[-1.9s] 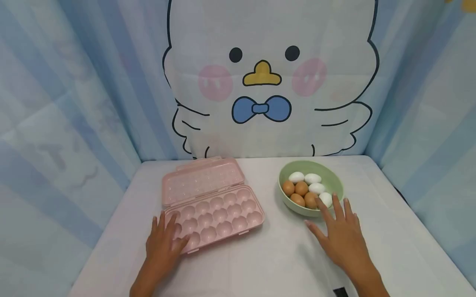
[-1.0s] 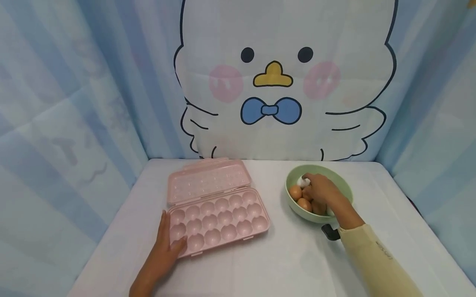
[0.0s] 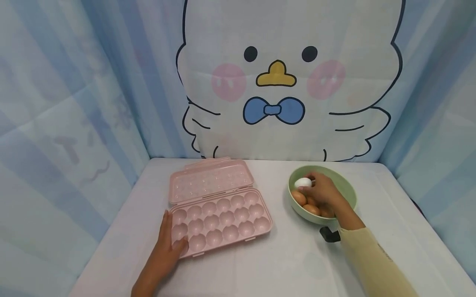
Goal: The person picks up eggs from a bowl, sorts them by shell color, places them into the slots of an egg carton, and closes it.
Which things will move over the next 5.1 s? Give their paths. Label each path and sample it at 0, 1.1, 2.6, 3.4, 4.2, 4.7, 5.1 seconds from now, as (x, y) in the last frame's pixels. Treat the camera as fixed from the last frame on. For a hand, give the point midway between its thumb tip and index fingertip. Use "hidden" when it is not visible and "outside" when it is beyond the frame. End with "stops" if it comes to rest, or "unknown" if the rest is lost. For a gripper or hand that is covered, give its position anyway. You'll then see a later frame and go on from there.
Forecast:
white egg: (303, 183) (255, 184) (251, 196) stops
white egg: (322, 184) (322, 184) (322, 184) (317, 183) (304, 186) (305, 181) (304, 174)
right hand: (301, 184) (254, 183) (265, 175) (314, 176) (302, 184) (304, 182) (303, 173)

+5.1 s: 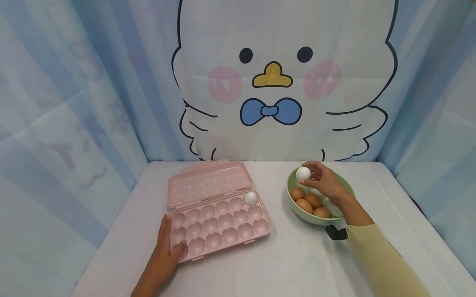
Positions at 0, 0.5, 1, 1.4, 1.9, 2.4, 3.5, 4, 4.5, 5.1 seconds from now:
white egg: (303, 174) (285, 170) (259, 179) (246, 186) (239, 190) (236, 195) (236, 200) stops
right hand: (302, 173) (283, 171) (257, 180) (245, 187) (238, 191) (234, 196) (234, 200) (237, 195) (254, 184) (300, 175)

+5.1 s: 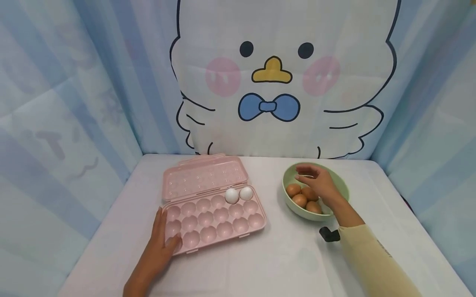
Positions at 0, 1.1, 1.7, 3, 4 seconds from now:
white egg: hidden (311, 182) (307, 179) (295, 164) (236, 173)
right hand: (296, 172) (306, 180) (305, 176) (293, 162) (235, 172)

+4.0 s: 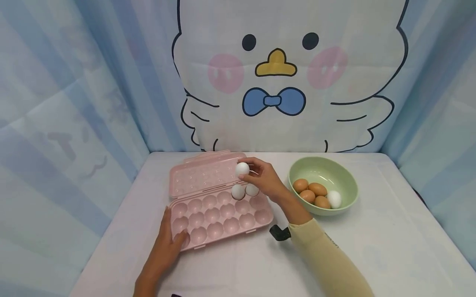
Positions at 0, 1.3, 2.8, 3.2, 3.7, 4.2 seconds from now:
white egg: (242, 170) (222, 194) stops
right hand: (241, 169) (220, 194) (235, 170) (287, 164) (316, 176) (320, 188)

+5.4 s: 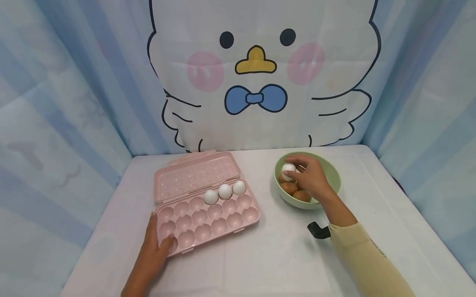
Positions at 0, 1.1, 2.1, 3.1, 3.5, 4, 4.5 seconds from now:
white egg: (289, 171) (201, 187) (197, 200) stops
right hand: (285, 166) (197, 185) (192, 193) (284, 160) (301, 166) (291, 171) (289, 176)

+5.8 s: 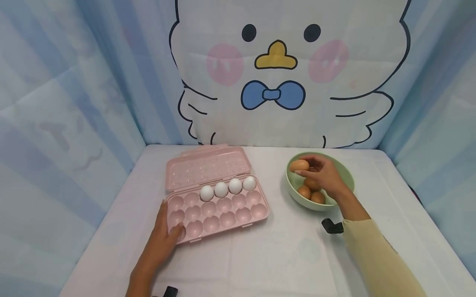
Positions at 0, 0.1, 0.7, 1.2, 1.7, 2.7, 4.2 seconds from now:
brown egg: (300, 166) (296, 166) (271, 172) (259, 180) (255, 189) (254, 196) (255, 197)
right hand: (298, 165) (294, 165) (269, 172) (258, 180) (255, 189) (254, 195) (281, 174)

